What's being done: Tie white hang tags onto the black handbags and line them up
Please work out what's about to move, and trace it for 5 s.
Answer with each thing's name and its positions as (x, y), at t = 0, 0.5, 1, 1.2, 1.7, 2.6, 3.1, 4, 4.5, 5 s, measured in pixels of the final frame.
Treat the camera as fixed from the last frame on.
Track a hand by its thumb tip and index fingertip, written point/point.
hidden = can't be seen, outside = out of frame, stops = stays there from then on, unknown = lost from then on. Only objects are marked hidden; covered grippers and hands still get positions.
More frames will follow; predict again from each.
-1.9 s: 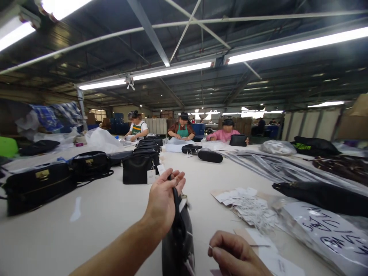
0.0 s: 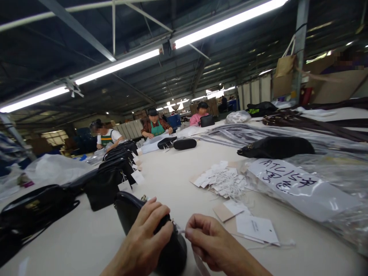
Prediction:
black handbag with gold clasp: (151, 234) (150, 231) (150, 233) (150, 234) (145, 229) (146, 229) (145, 229) (137, 226) (138, 231) (134, 226)
white hang tag with string: (201, 264) hidden hidden hidden hidden (196, 275) (194, 275) (176, 262) (171, 255) (178, 245)
left hand: (161, 228)/(174, 229) (161, 227)/(172, 230) (159, 225)/(171, 230) (158, 226)/(171, 231) (153, 220)/(162, 223) (156, 223)/(160, 232) (157, 223)/(161, 233) (152, 230)/(160, 236) (153, 225)/(161, 211) (166, 212)/(168, 190)
right hand: (181, 231)/(190, 236) (184, 231)/(189, 234) (182, 236)/(187, 239) (182, 235)/(187, 238) (181, 232)/(187, 238) (175, 235)/(177, 241) (173, 237)/(176, 244) (159, 220)/(164, 232) (171, 217)/(169, 215) (184, 216)/(187, 202)

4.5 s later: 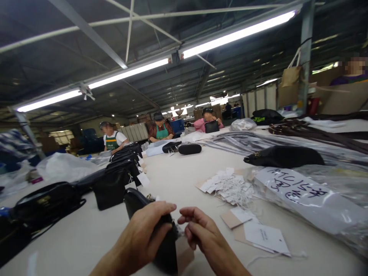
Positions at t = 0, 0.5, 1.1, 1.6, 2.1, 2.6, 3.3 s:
white hang tag with string: (184, 255) (191, 244) (193, 248) hidden hidden hidden (195, 253)
left hand: (167, 224)/(174, 211) (179, 212)/(182, 190) (187, 221)/(196, 221) (192, 233)/(201, 233) (193, 227)/(198, 237) (191, 230)/(195, 240) (189, 229)/(193, 239)
right hand: (183, 218)/(180, 216) (196, 217)/(197, 205) (199, 217)/(205, 209) (199, 219)/(203, 214) (198, 220)/(204, 220) (196, 225)/(205, 226) (196, 224)/(204, 227)

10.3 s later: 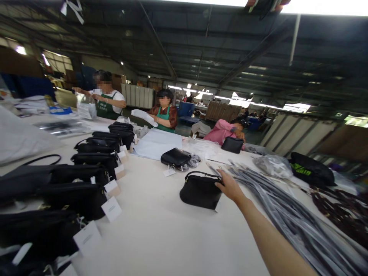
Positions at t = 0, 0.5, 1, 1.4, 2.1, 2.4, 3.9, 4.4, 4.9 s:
black handbag with gold clasp: (201, 192) (199, 204) (179, 275) outside outside outside outside outside outside
right hand: (216, 182)/(215, 173) (226, 213)/(220, 212) (217, 274)/outside outside outside outside unknown

